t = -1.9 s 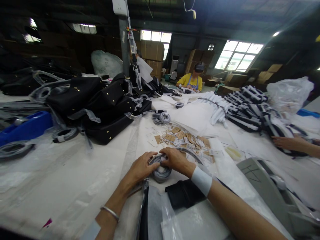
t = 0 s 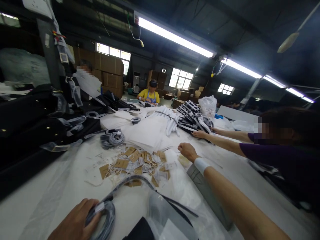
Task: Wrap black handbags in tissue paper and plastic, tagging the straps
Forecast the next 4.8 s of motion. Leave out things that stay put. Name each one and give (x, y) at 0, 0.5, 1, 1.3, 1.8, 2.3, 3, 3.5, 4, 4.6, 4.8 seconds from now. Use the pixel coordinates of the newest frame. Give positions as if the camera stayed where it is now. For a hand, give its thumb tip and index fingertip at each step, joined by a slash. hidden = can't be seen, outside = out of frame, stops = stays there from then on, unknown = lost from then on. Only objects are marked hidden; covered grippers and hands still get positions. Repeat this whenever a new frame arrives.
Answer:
coiled plastic-wrapped strap: (102, 220) (102, 220) (103, 221) (97, 234) outside stops
bunch of paper strips: hidden (167, 149) (176, 144) (148, 166) (106, 183) (103, 189) (106, 190) (128, 175) (173, 173) (168, 179) (168, 179)
paper strip: hidden hidden hidden hidden hidden hidden hidden (89, 205) (96, 190) (96, 199) (98, 193)
right hand: (177, 149)/(179, 149) (172, 151)/(174, 148) (177, 141)/(177, 141) (147, 167)/(144, 165) (92, 200)/(96, 196) (89, 207)/(96, 197) (95, 206)/(100, 201) (122, 178)/(125, 172) (170, 170)/(171, 165) (84, 220)/(94, 212) (87, 211)/(100, 208)

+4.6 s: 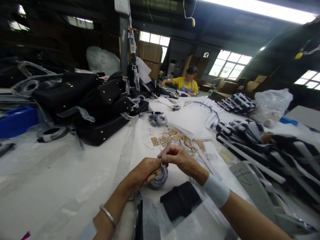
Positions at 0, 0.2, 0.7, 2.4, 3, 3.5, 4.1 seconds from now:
paper strip: (165, 152) (163, 149) (160, 162) hidden (157, 162) (153, 157) (163, 159)
paper strip: hidden hidden (162, 185) (214, 147) (212, 167) hidden hidden
left hand: (163, 158)/(160, 175) (162, 156)/(162, 167) (161, 161)/(166, 160) unknown
right hand: (162, 159)/(163, 159) (161, 156)/(164, 159) (159, 170)/(164, 172) (224, 144)/(224, 146) (212, 161)/(211, 157) (159, 178)/(157, 173) (161, 169)/(162, 165)

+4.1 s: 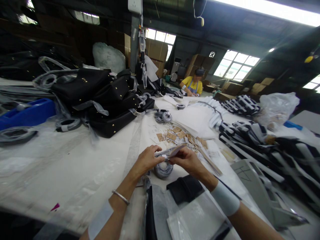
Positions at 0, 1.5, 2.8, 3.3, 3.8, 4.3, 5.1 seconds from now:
coiled plastic-wrapped strap: (163, 168) (163, 163) (161, 168) (163, 167) (166, 165) (167, 173) (167, 174)
paper strip: (170, 152) (167, 164) (167, 161) (163, 150) (168, 161) (166, 170) (165, 172)
left hand: (163, 157)/(162, 151) (161, 146)/(158, 158) (163, 150)/(159, 155) (164, 149)/(159, 155) (170, 155)/(167, 161) (172, 173)/(168, 172) (168, 177)/(167, 175)
right hand: (169, 160)/(169, 156) (169, 155)/(161, 153) (167, 161)/(162, 162) (166, 154)/(164, 155) (168, 165)/(168, 161) (172, 171)/(172, 172) (173, 171)/(169, 170)

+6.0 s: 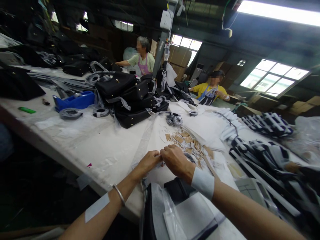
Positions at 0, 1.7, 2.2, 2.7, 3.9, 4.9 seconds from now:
coiled plastic-wrapped strap: (161, 161) (164, 159) (165, 160) (162, 163) (159, 162) (171, 160)
paper strip: hidden (164, 153) (166, 153) (164, 157) (158, 157) (174, 154)
left hand: (166, 156)/(162, 161) (165, 156)/(162, 154) (166, 157)/(161, 154) (167, 157)/(162, 159) (160, 154)/(157, 158) (155, 160)/(151, 154)
right hand: (164, 157)/(163, 158) (296, 233)/(284, 231) outside (283, 231)/(279, 227) (159, 160)/(165, 162) (176, 157)/(176, 148)

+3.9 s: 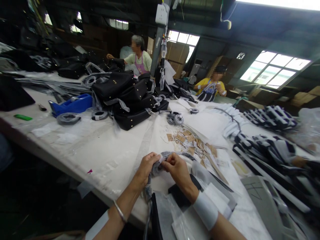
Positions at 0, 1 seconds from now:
coiled plastic-wrapped strap: (161, 164) (174, 161)
paper strip: (161, 159) (176, 154)
left hand: (162, 156)/(159, 160) (157, 162)/(153, 156)
right hand: (162, 162)/(168, 164) (178, 157)/(178, 149)

